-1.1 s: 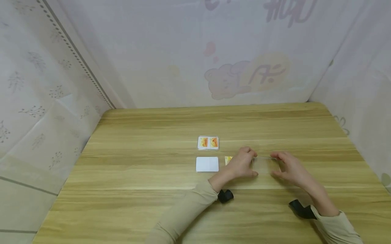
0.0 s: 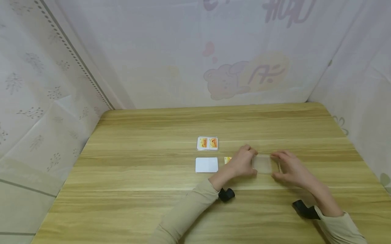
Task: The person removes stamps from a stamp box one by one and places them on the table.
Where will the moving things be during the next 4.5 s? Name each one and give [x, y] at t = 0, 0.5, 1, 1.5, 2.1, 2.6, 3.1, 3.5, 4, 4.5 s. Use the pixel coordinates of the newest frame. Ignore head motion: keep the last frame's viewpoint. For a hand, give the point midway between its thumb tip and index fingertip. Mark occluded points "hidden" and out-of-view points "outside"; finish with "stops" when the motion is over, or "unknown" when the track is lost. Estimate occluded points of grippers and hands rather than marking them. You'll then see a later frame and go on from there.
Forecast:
clear plastic box lid: [264, 164] [260, 162] [253, 161] [244, 161] [233, 162] [223, 163] [214, 162] [208, 163] stops
left hand: [253, 163] [249, 162] [240, 161] [231, 161] [220, 163] [210, 164] [202, 164] [197, 165] [193, 166] [193, 166]
right hand: [268, 166] [264, 165] [255, 163] [247, 163] [236, 164] [226, 165] [218, 164] [212, 165] [208, 166] [208, 166]

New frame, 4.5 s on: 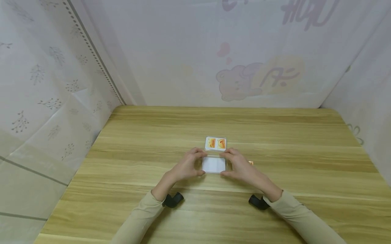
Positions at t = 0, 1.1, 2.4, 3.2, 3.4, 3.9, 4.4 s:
left hand: [201, 165] [201, 166] [202, 143] stops
right hand: [216, 166] [214, 167] [217, 147] [214, 144] stops

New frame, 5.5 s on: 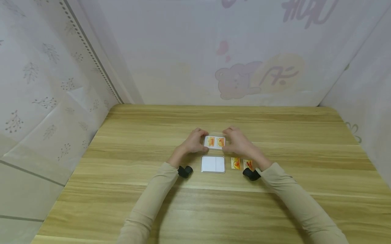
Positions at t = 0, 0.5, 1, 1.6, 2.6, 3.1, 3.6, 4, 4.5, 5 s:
clear plastic box lid: [216, 141] [221, 141] [230, 140] [240, 141] [257, 142] [263, 143] stops
right hand: [219, 141] [225, 141] [234, 141] [243, 141] [257, 143] [263, 144] [264, 145] [264, 145] [261, 144] [250, 140]

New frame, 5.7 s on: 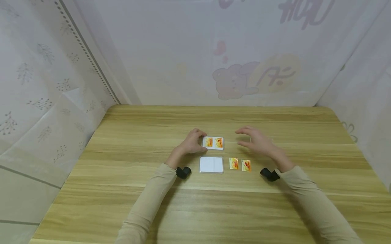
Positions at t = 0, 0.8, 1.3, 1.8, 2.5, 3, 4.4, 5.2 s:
yellow and orange stamp: [219, 142] [219, 142] [219, 142] [219, 142] [219, 142] [220, 142] [221, 142] [227, 143]
right hand: [232, 138] [218, 138] [214, 140] [213, 141] [214, 142] [214, 142] [218, 138] [224, 138]

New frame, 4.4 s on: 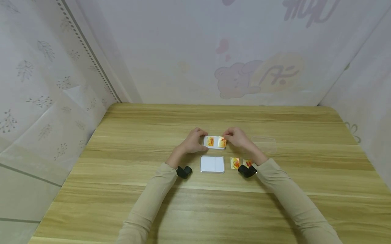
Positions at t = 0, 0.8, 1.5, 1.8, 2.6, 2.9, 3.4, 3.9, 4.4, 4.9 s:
yellow and orange stamp: [222, 142] [229, 143] [236, 142] [239, 143] [244, 144] stops
right hand: [219, 137] [226, 138] [233, 138] [236, 139] [240, 139] [241, 140] [241, 139] [232, 138] [223, 136] [214, 137]

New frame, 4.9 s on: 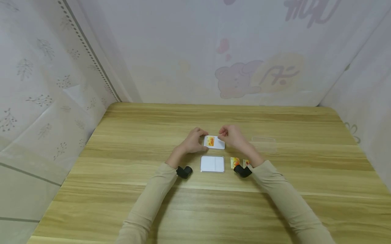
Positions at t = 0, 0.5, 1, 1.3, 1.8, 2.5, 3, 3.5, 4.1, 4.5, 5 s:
yellow and orange stamp: [211, 141] [211, 141] [210, 142] [210, 141] [211, 141] [211, 141] [210, 141] [211, 140] [214, 140] [218, 140] [223, 139]
right hand: [215, 136] [209, 137] [207, 139] [207, 140] [207, 140] [208, 139] [207, 138] [209, 136] [212, 136] [215, 135] [221, 135]

